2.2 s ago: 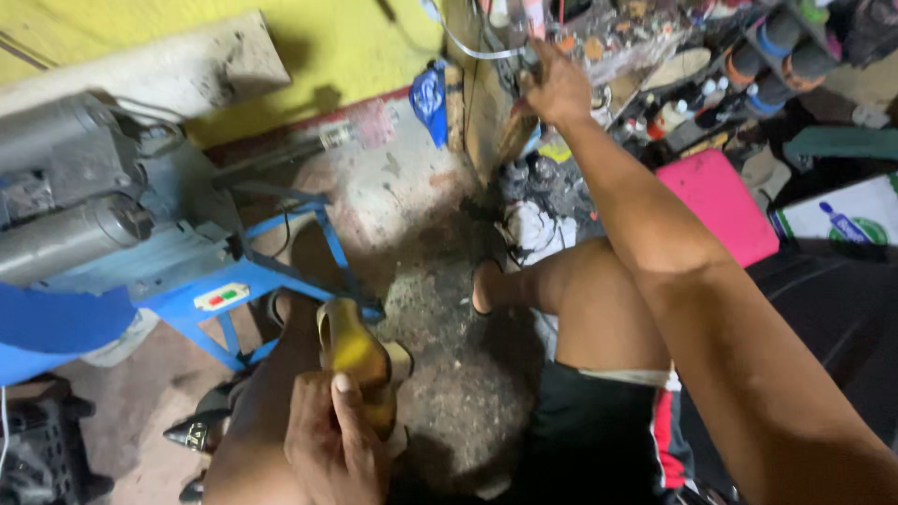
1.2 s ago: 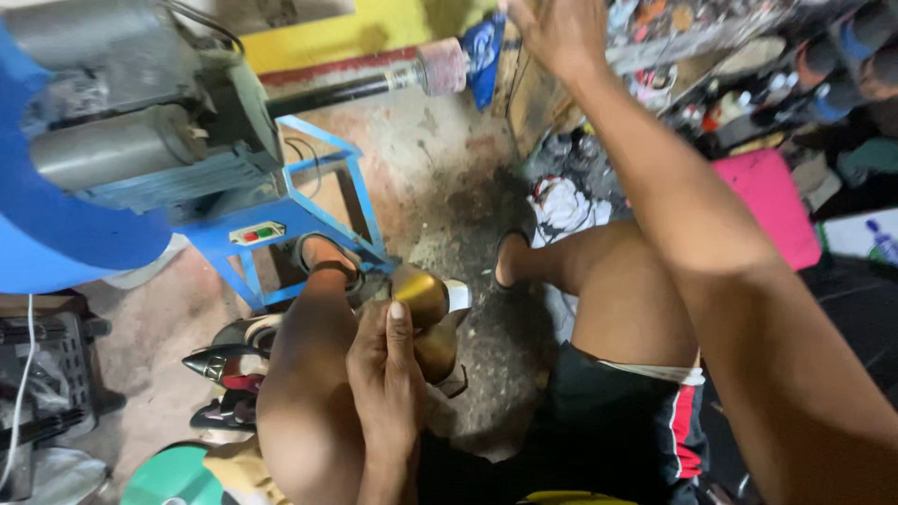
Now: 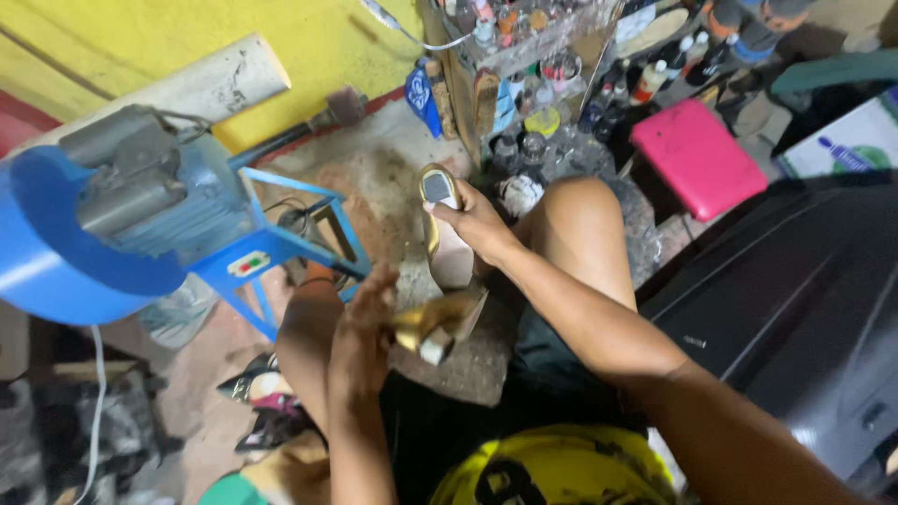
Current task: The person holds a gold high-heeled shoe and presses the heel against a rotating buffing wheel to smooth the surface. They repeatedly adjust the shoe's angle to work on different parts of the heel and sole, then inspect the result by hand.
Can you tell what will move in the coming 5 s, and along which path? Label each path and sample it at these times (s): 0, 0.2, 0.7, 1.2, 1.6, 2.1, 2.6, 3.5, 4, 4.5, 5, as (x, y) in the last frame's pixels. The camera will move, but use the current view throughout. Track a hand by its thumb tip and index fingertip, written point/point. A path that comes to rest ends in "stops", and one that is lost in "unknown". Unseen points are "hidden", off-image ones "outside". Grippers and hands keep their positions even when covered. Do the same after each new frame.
gold pointed shoe with block heel: (445, 231) (443, 213) (436, 234) (430, 252) (406, 268) (400, 250) (387, 244) (369, 238) (382, 207) (386, 177) (389, 169)
gold pointed shoe with block heel: (435, 323) (426, 326) (419, 302) (414, 282) stops
left hand: (386, 300)/(384, 267) (405, 309)/(402, 281) (410, 295)/(408, 288) (387, 243)/(398, 231) (368, 215)/(380, 211) (373, 215)/(371, 210) (343, 215)/(349, 217) (255, 248)/(273, 240) (345, 164)/(364, 169) (339, 147)/(356, 143) (336, 151)/(354, 140)
right hand: (428, 207)/(429, 182) (433, 189)/(439, 170) (434, 191)/(412, 208) (431, 214)/(411, 229) (416, 229)/(419, 216) (405, 214)/(394, 188) (390, 253)/(385, 234) (369, 241)/(370, 244) (378, 173)/(381, 192) (374, 147)/(361, 136) (377, 147)/(369, 148)

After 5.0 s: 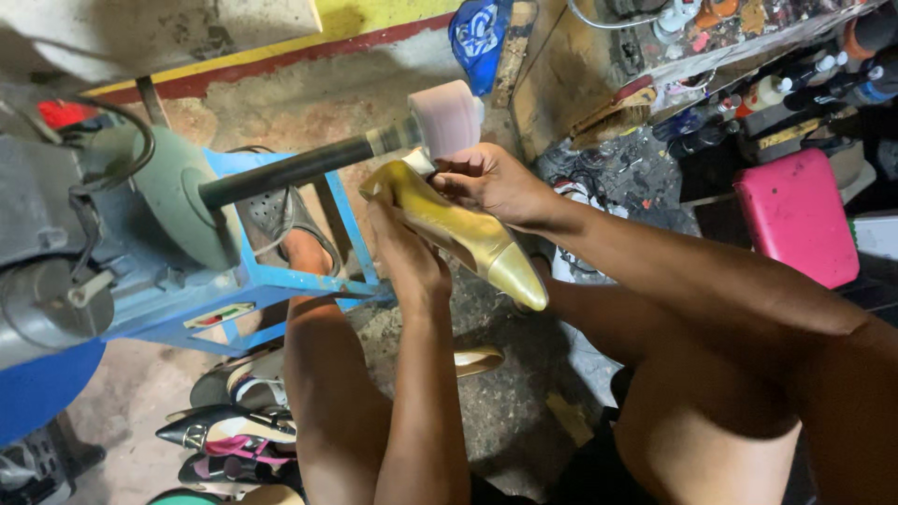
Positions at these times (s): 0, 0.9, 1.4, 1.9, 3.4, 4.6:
left hand: (375, 193)/(404, 171) (370, 185)/(401, 163) (373, 186)/(405, 165) (374, 195)/(398, 175) (380, 184)/(412, 164) (399, 201)/(415, 183)
right hand: (437, 182)/(422, 178) (438, 166)/(432, 172) (436, 170)/(431, 173) (442, 178)/(431, 175) (447, 166)/(437, 169) (458, 163)/(437, 162)

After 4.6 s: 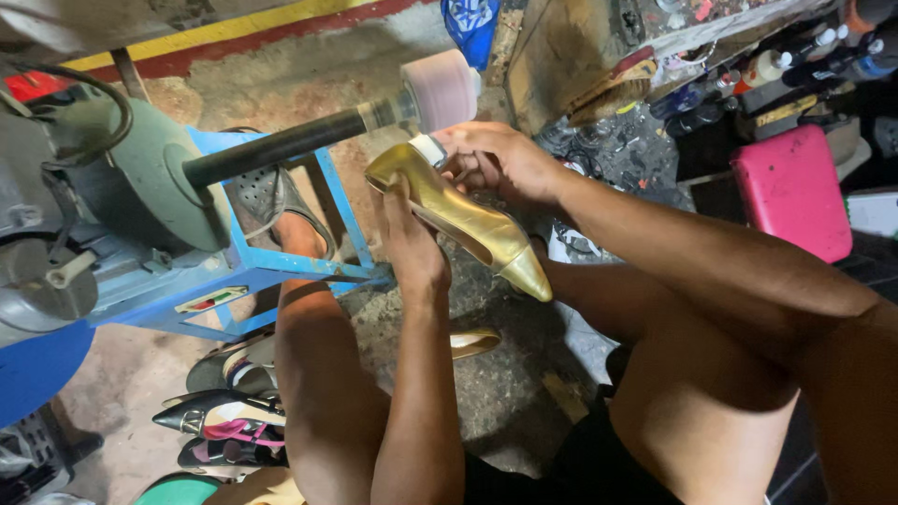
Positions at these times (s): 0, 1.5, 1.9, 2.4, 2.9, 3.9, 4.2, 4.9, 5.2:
gold pointed shoe with block heel: (460, 216) (452, 196) (456, 199) (452, 207) (461, 218) (447, 191) (442, 189) (445, 194) (443, 204)
left hand: (394, 180)/(410, 161) (369, 158)/(398, 135) (373, 161)/(398, 139) (372, 169)/(389, 145) (387, 183)/(398, 158) (365, 156)/(392, 132) (355, 155)/(381, 128) (363, 155)/(393, 131) (363, 164)/(387, 139)
right hand: (456, 141)/(434, 140) (437, 138)/(428, 144) (440, 140)/(432, 143) (439, 145)/(428, 144) (450, 155)/(429, 142) (437, 134)/(427, 136) (435, 132)/(422, 133) (435, 132)/(425, 135) (432, 141)/(424, 143)

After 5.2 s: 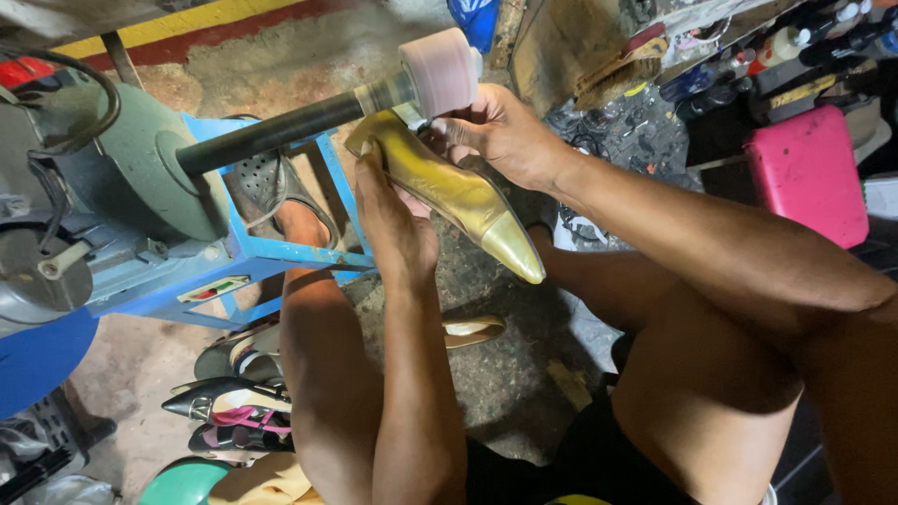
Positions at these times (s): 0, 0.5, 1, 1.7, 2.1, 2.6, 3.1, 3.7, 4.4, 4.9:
gold pointed shoe with block heel: (448, 191) (454, 198) (499, 261) outside outside outside outside (575, 473) (427, 192) (424, 141)
left hand: (365, 150)/(390, 124) (370, 152)/(392, 128) (447, 231)/(451, 178) outside outside outside/(719, 399) (714, 497)/(698, 424) (550, 481)/(528, 347) (339, 139)/(380, 121) (339, 89)/(382, 66)
right hand: (436, 125)/(428, 128) (442, 129)/(429, 126) (531, 173)/(495, 152) outside/(849, 482) outside outside outside (612, 397)/(605, 353) (425, 128)/(401, 104) (424, 81)/(406, 76)

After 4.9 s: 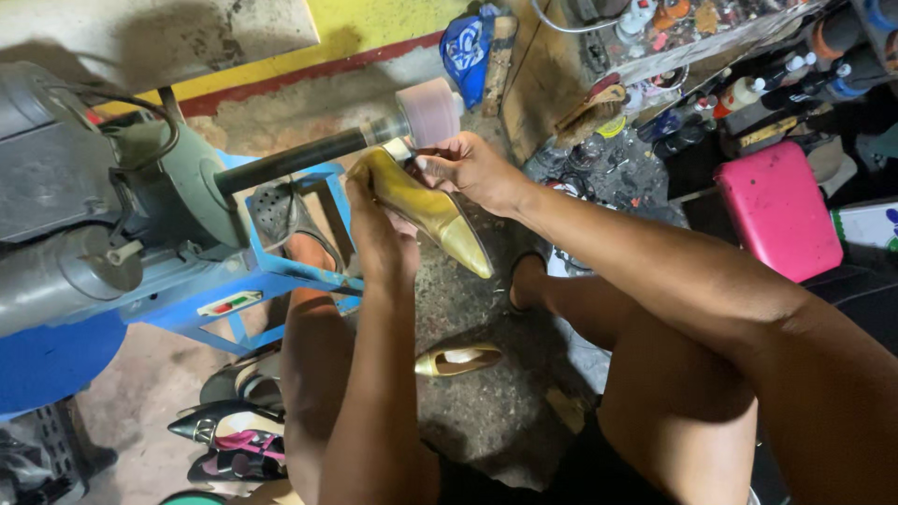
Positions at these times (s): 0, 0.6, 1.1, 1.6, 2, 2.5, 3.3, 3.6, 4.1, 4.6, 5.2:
gold pointed shoe with block heel: (422, 208) (428, 209) (430, 209) (435, 213) (438, 215) (440, 221) (441, 231) (442, 251) (450, 259) (443, 256) (443, 250)
left hand: (353, 172)/(386, 153) (360, 173)/(386, 158) (361, 173)/(389, 155) (363, 177)/(394, 162) (363, 178)/(397, 163) (365, 183)/(398, 165) (376, 190)/(406, 175) (379, 208)/(407, 192) (410, 231)/(410, 203) (408, 230)/(408, 188) (419, 226)/(407, 188)
right hand: (420, 161)/(406, 157) (424, 161)/(421, 165) (424, 162)/(422, 165) (426, 165)/(423, 167) (430, 165)/(426, 168) (430, 170)/(424, 173) (434, 178)/(422, 170) (448, 190)/(426, 174) (448, 196)/(432, 183) (454, 204)/(432, 181) (457, 204)/(434, 182)

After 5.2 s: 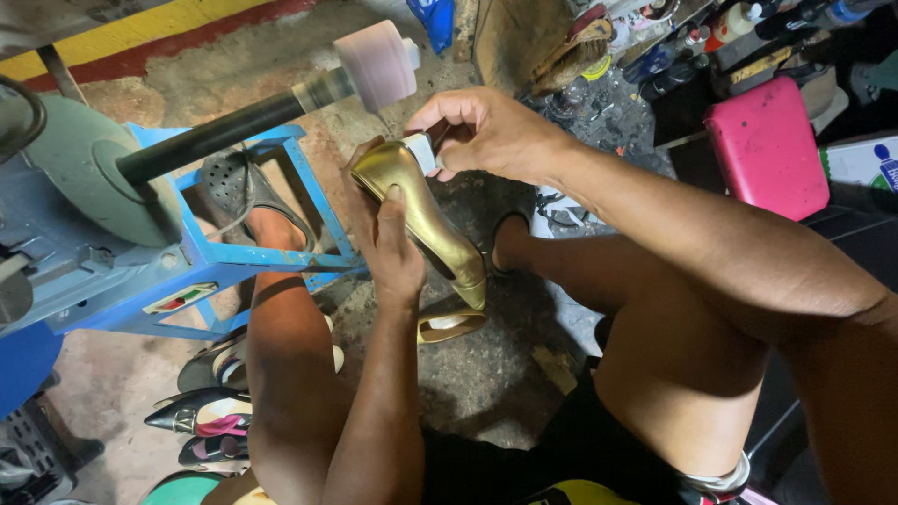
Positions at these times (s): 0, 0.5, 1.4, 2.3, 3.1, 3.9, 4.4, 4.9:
gold pointed shoe with block heel: (421, 217) (419, 222) (414, 206) (415, 199) (388, 186) (383, 183) stops
left hand: (391, 192)/(375, 146) (390, 194)/(377, 159) (363, 160)/(360, 144) (336, 134)/(353, 128) (374, 149)/(341, 132) (353, 127)/(333, 116) (356, 127)/(332, 114) (362, 136)/(335, 115)
right hand: (435, 163)/(407, 137) (436, 166)/(408, 139) (407, 156)/(393, 139) (400, 128)/(390, 119) (395, 143)/(382, 128) (383, 131)/(380, 125) stops

